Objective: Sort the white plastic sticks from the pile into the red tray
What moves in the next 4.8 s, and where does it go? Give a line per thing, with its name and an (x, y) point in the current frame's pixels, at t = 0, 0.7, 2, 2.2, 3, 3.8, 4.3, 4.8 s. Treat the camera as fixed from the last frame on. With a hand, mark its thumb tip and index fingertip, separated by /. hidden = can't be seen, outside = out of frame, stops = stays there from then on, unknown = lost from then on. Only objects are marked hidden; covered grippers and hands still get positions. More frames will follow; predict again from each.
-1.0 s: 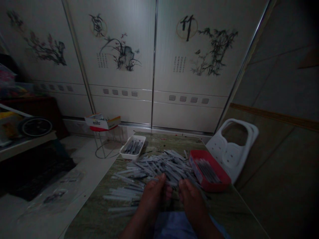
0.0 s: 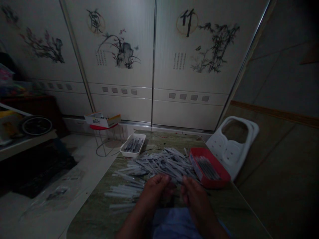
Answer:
white plastic pen stick: (174, 182) (182, 184) (172, 181) (171, 181) (174, 184) (176, 185) (174, 184) (211, 161)
left hand: (169, 176)/(170, 182) (166, 191)/(170, 191) (158, 170)/(157, 168) (158, 170)/(156, 168) (168, 175)/(167, 174) (171, 175)/(170, 174) unknown
right hand: (184, 177)/(183, 187) (195, 183)/(196, 187) (189, 186)/(190, 190) (185, 187)/(186, 193) (179, 194)/(178, 194) (183, 191)/(180, 193) (181, 195)/(178, 197) (213, 164)/(212, 168)

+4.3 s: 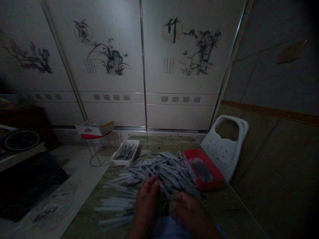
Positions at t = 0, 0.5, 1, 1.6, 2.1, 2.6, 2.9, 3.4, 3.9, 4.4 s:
white plastic pen stick: (166, 191) (203, 163) hidden hidden hidden hidden hidden hidden hidden hidden
right hand: (172, 203)/(170, 205) (205, 166)/(205, 170) (208, 171)/(207, 174) (179, 186)/(178, 189) (178, 189)/(178, 187) (178, 188)/(179, 187) (178, 186)/(179, 188) (176, 185)/(177, 186) (170, 186)/(170, 190) (167, 191)/(167, 198)

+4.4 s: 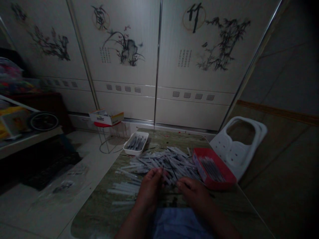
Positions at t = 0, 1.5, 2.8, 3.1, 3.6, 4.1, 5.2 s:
white plastic pen stick: (167, 179) (157, 172) (167, 175) (169, 175) (166, 173) (161, 171) (170, 175)
left hand: (162, 169)/(163, 171) (154, 167)/(154, 169) (164, 174)/(162, 176) (163, 173)/(161, 174) (160, 172)/(157, 172) (159, 172)/(157, 172) (165, 174)/(163, 174)
right hand: (179, 183)/(177, 190) (183, 192)/(180, 196) (183, 182)/(182, 173) (182, 186)/(177, 176) (184, 186)/(179, 179) (180, 198)/(173, 201) (180, 178)/(181, 179)

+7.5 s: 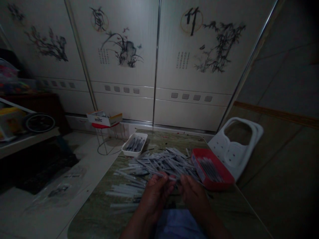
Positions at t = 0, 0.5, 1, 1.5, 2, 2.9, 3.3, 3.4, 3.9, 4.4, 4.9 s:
white plastic pen stick: (170, 177) (171, 178) (170, 178) (171, 178) (172, 180) (174, 180) (174, 181) (174, 181) (175, 179) (187, 185) (197, 188)
left hand: (169, 176)/(166, 177) (169, 176)/(165, 177) (170, 176)/(165, 177) (170, 176)/(166, 177) (168, 174)/(167, 176) (170, 176)/(170, 178) (170, 175)/(171, 178) (169, 175)/(171, 178) (173, 178)/(174, 178) (171, 201)/(175, 200) (178, 198)/(177, 202)
right hand: (182, 176)/(180, 190) (182, 177)/(179, 189) (180, 180)/(180, 190) (180, 180)/(181, 191) (181, 182)/(181, 191) (184, 178)/(183, 191) (184, 180)/(183, 194) (182, 181)/(182, 194) (185, 177)/(183, 189) (201, 185)/(202, 194) (212, 189)/(212, 195)

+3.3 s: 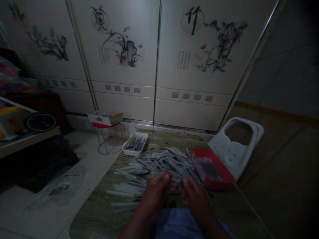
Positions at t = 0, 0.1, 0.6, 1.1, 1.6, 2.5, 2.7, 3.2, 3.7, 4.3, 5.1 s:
white plastic pen stick: (174, 180) (174, 180) (175, 179) (188, 185) (198, 187) (194, 184) (196, 186) (197, 188) (197, 187) (202, 187) (208, 186)
left hand: (171, 175)/(171, 177) (170, 174)/(171, 177) (174, 178)/(175, 178) (171, 200)/(176, 199) (179, 198)/(177, 201) (173, 177)/(172, 180) (177, 180)/(177, 181) (180, 180)/(180, 183) (180, 182)/(177, 181) (164, 178)/(165, 175) (170, 186)/(171, 188)
right hand: (185, 179)/(184, 193) (182, 181)/(183, 194) (185, 177)/(184, 188) (201, 185)/(202, 194) (212, 188)/(212, 194) (217, 186)/(215, 195) (218, 186)/(217, 197) (217, 187)/(217, 198) (218, 187)/(219, 198) (219, 187)/(220, 197) (226, 187)/(226, 198)

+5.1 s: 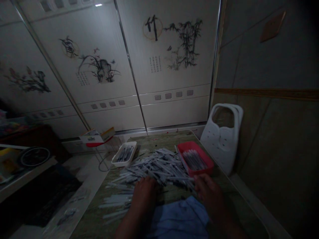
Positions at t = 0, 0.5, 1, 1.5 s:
white plastic pen stick: (182, 179) (173, 186) (171, 193) (166, 198)
left hand: (155, 187)/(157, 188) (155, 189)/(157, 190) (152, 194)/(157, 197) (149, 193)/(152, 197)
right hand: (196, 175)/(198, 185) (192, 181)/(194, 191) (188, 186)/(190, 196) (183, 198)/(183, 201)

